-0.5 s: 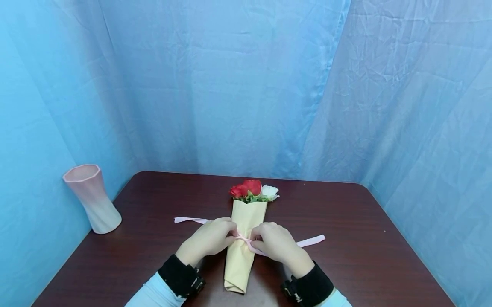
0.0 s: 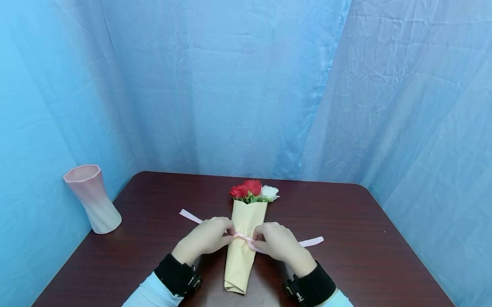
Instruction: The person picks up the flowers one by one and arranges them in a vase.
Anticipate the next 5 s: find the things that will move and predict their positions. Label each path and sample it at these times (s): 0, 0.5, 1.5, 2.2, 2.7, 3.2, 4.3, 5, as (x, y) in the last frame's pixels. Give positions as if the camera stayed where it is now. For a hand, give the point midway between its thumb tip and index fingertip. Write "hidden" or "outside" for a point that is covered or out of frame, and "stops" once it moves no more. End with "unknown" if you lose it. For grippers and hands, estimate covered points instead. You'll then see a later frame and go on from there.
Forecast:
left hand: (235, 237) (238, 241) (231, 236) (238, 239) (231, 236) (231, 232) (230, 228) (223, 221)
right hand: (254, 243) (251, 245) (263, 241) (253, 246) (259, 241) (265, 237) (262, 225) (267, 220)

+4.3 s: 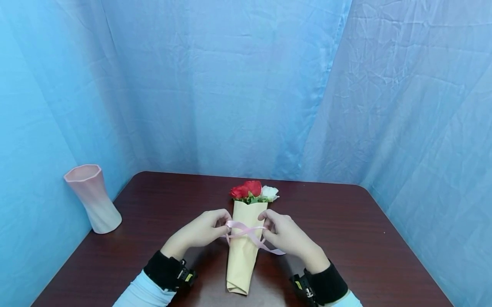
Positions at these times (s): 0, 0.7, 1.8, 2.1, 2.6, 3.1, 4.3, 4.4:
pink ribbon: (246, 233) (245, 236) (246, 233) (262, 242) (262, 243) (263, 245) stops
left hand: (230, 227) (223, 220) (199, 203) (192, 201) (182, 199) (170, 197) (153, 207) (152, 207)
right hand: (263, 225) (268, 220) (290, 213) (294, 211) (304, 212) (321, 206) (358, 216) (358, 217)

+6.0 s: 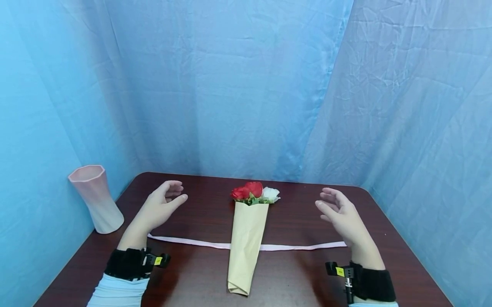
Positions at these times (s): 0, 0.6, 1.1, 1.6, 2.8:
left hand: (186, 189) (206, 198) (217, 206) (229, 211) (237, 212)
right hand: (321, 196) (290, 207) (276, 218) (269, 223) (265, 226)

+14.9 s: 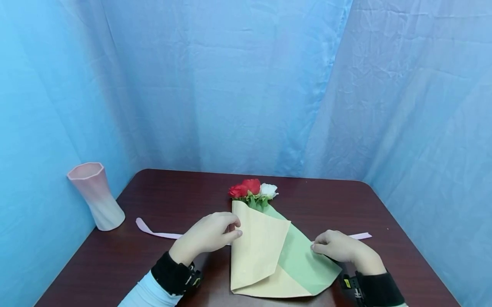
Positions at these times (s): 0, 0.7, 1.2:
left hand: (241, 230) (238, 218) (248, 211)
right hand: (314, 250) (311, 219) (312, 199)

